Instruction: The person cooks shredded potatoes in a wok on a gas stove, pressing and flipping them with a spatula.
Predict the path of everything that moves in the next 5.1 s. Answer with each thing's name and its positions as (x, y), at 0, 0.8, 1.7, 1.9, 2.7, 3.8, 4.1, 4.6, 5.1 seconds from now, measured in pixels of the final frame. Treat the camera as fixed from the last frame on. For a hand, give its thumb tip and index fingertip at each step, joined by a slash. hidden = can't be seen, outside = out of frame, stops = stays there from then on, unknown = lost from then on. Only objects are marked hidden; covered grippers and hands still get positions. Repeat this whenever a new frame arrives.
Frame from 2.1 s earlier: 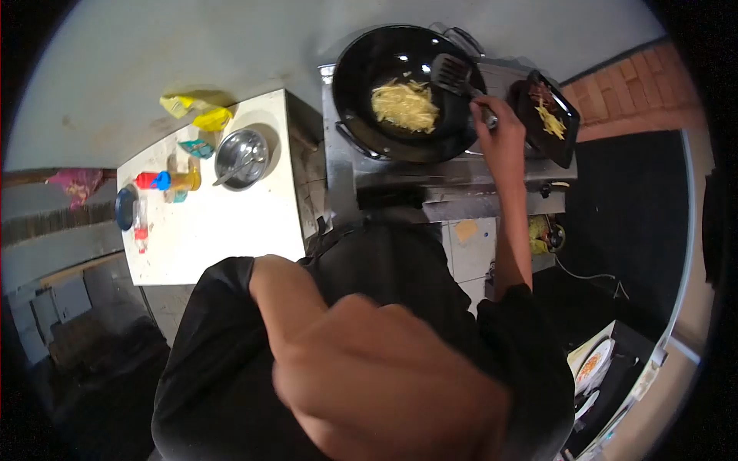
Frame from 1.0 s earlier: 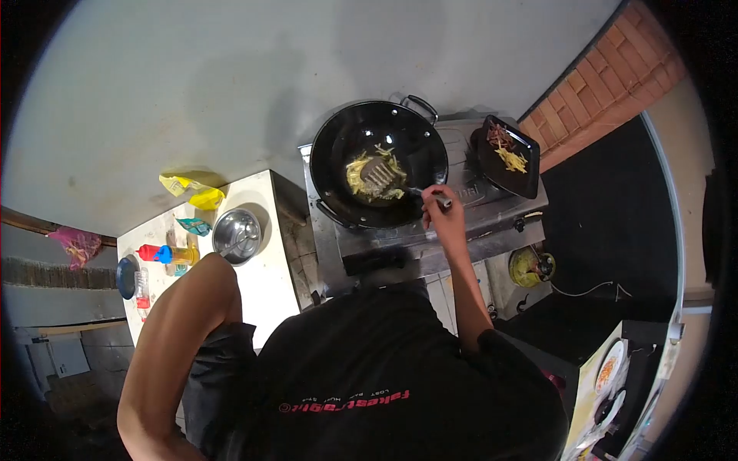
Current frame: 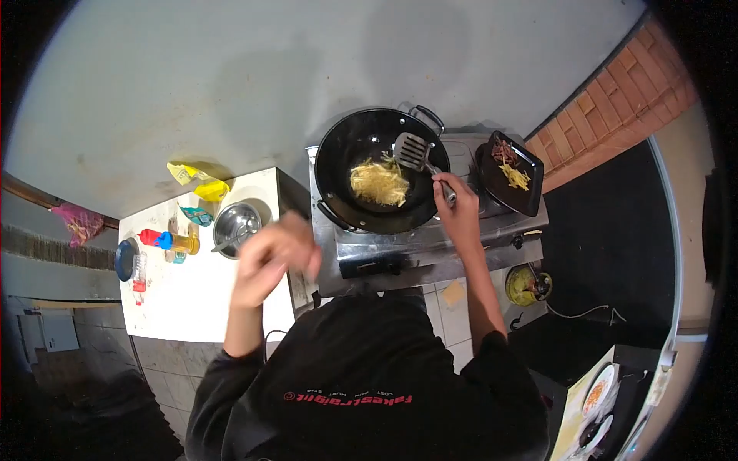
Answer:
gray slotted spatula: (427, 165) (417, 157) (413, 163) (411, 166) (412, 161) (424, 167) (420, 168) (413, 172) (409, 168)
left hand: (295, 274)/(300, 271) (326, 245)/(333, 246) (317, 244)/(325, 246) (315, 243)/(323, 245) (320, 238)/(330, 242) (325, 236)/(335, 244) (328, 241)/(338, 248) (323, 252)/(334, 259) (318, 253)/(328, 259)
right hand: (439, 182)/(440, 176) (431, 185)/(429, 177) (431, 175)/(430, 174) (427, 177)/(427, 176) (428, 207)/(420, 192) (442, 187)/(440, 185) (442, 183)/(440, 184) (426, 184)/(426, 184) (422, 202)/(420, 196)

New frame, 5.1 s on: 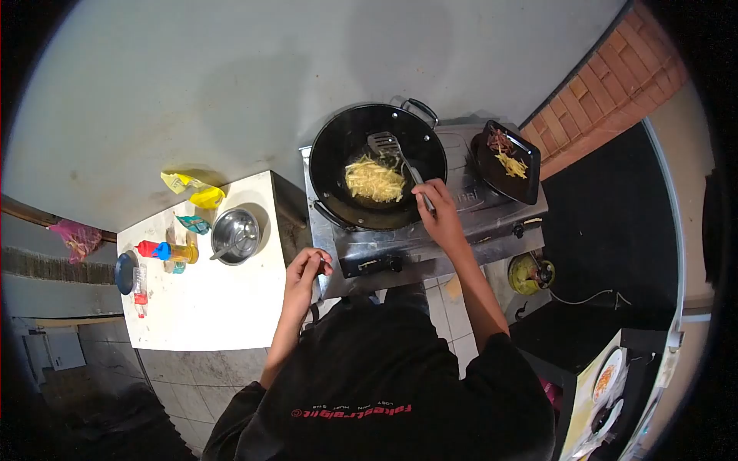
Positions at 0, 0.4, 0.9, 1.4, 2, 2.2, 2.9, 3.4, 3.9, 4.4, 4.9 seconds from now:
gray slotted spatula: (405, 163) (412, 152) (404, 150) (400, 172) (416, 170) (416, 163) (408, 168) (417, 151) (412, 141) (412, 156) (409, 154)
left hand: (317, 255)/(328, 259) (323, 252)/(334, 257) (318, 251)/(329, 256) (318, 251)/(329, 256) (316, 256)/(326, 259) (317, 254)/(328, 258) (311, 251)/(322, 255) (311, 244)/(322, 247) (312, 239)/(323, 243) stops
right hand: (420, 196)/(418, 190) (426, 196)/(424, 188) (427, 178)/(425, 175) (426, 164)/(425, 173) (432, 166)/(435, 171) (432, 174)/(436, 174) (429, 173)/(429, 175) (431, 181)/(431, 173) (431, 172)/(430, 166) (433, 169)/(432, 168) (424, 169)/(426, 164)

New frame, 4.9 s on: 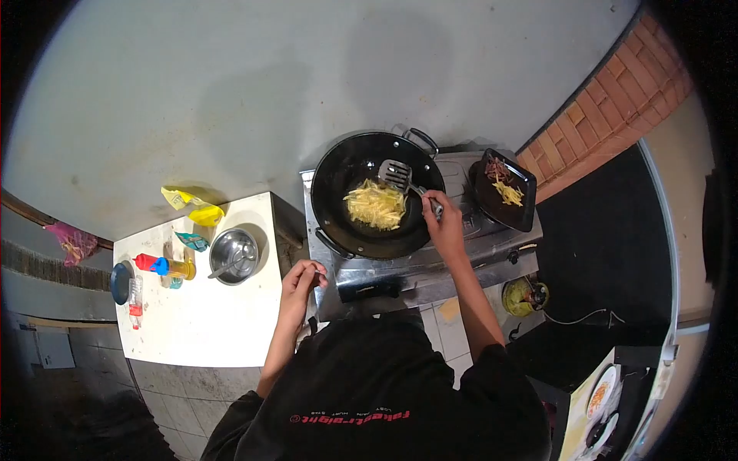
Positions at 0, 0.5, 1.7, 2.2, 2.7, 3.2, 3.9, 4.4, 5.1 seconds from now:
gray slotted spatula: (411, 186) (396, 184) (426, 192) (429, 190) (431, 188) (434, 188) (431, 191) (426, 194) (413, 206)
left hand: (312, 265)/(322, 269) (313, 268)/(324, 271) (372, 174)/(362, 171) (374, 176)/(365, 173) (374, 173)/(372, 169) (377, 173)/(373, 169) (356, 182)/(363, 181) (347, 186)/(354, 178) (235, 199)/(223, 199)
right hand: (424, 201)/(426, 196) (412, 200)/(415, 196) (449, 232)/(450, 228) (452, 230)/(452, 226) (454, 228)/(454, 225) (455, 226)/(455, 223) (448, 224)/(450, 220) (443, 223)/(446, 219) (430, 215)/(430, 216)

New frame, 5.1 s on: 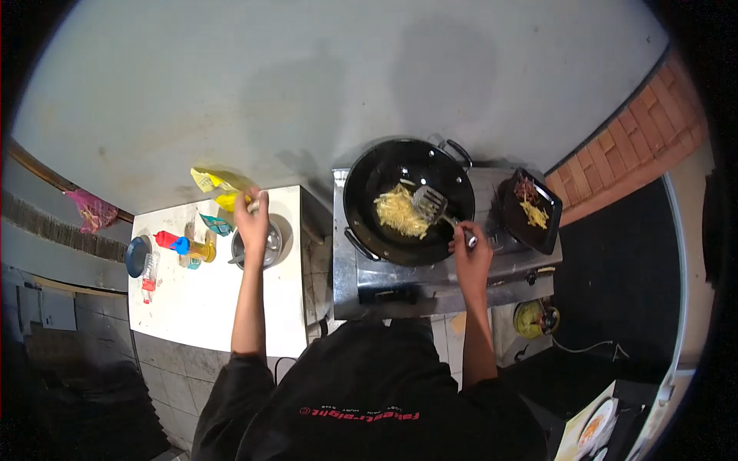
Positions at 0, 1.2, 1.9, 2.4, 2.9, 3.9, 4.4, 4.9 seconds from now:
gray slotted spatula: (444, 217) (462, 189) (440, 206) (447, 209) (455, 182) (455, 188) (453, 188) (442, 203)
left hand: (268, 189)/(255, 188) (300, 247)/(290, 235) (302, 257)/(309, 284) (317, 276)/(323, 303) (354, 310)/(367, 334) (337, 287)/(344, 268) (347, 295)/(356, 283) (346, 294)/(354, 282)
right hand: (459, 227)/(459, 229) (475, 209)/(479, 204) (453, 215)/(458, 214) (456, 218)/(458, 216) (472, 213)/(470, 210) (470, 209)/(471, 206) (451, 169)/(456, 170) (458, 196)/(455, 203)

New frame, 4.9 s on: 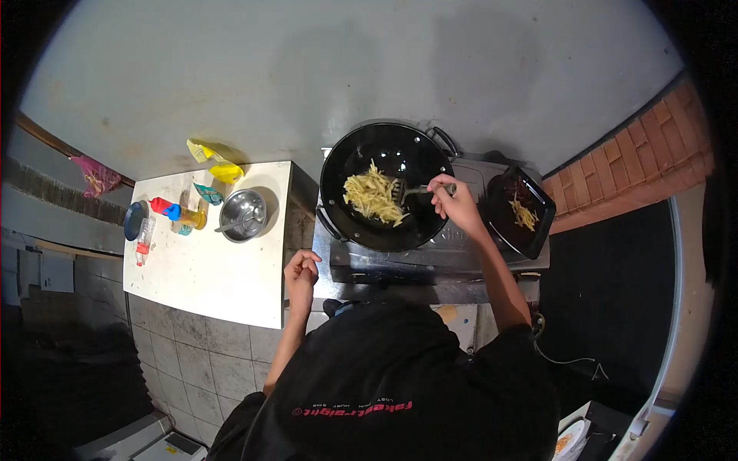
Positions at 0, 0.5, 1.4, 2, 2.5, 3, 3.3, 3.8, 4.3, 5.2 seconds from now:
gray slotted spatula: (416, 190) (418, 187) (384, 196) (421, 208) (413, 215) (421, 145) (410, 167) (430, 184) (412, 207) (411, 199)
pile of shredded potatoes: (372, 196) (378, 194) (381, 186) (383, 187) (387, 181) (402, 186) (403, 191) (392, 197) (377, 200) (365, 201)
left hand: (311, 271)/(319, 260) (310, 261)/(318, 250) (300, 261)/(305, 251) (307, 260)/(313, 250) (312, 260)/(316, 251) (335, 288)/(338, 277) (337, 290)/(341, 280) (318, 282)/(322, 274) (295, 267)/(299, 261) (277, 257)/(282, 248)
right hand: (434, 185)/(430, 191) (429, 226)/(427, 217) (391, 230)/(389, 219) (452, 254)/(442, 241) (441, 260)/(430, 249) (435, 166)/(431, 161) (429, 183)/(423, 179) (456, 183)/(454, 191) (427, 205)/(435, 216) (444, 179)/(440, 191)

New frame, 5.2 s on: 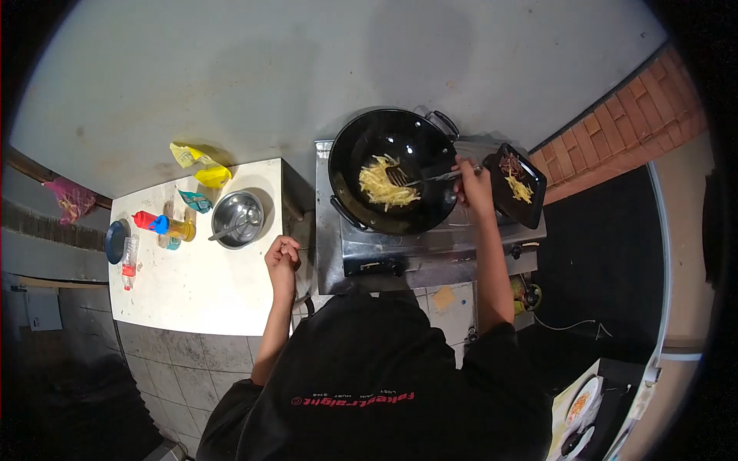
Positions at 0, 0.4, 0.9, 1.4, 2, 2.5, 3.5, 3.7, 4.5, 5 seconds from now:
gray slotted spatula: (427, 180) (423, 180) (426, 183) (437, 181) (428, 184) (428, 188) (409, 182) (427, 189) (440, 200) (428, 193)
pile of shredded potatoes: (385, 184) (387, 180) (392, 179) (393, 179) (394, 180) (397, 180) (415, 176) (425, 175) (423, 172) (397, 166)
left hand: (292, 256)/(297, 245) (293, 250)/(298, 240) (299, 240)/(306, 232) (303, 243)/(307, 234) (302, 251)/(307, 243) (301, 255)/(305, 247) (332, 278)/(336, 268) (344, 291)/(346, 281) (349, 310)/(352, 299) (314, 274)/(320, 263)
right hand: (458, 158)/(454, 170) (450, 165)/(449, 179) (445, 166)/(448, 182) (465, 160)/(461, 178) (445, 172)/(448, 185) (453, 173)/(454, 188) (419, 219)/(417, 210) (445, 229)/(442, 219) (472, 235)/(460, 226) (454, 229)/(444, 217)

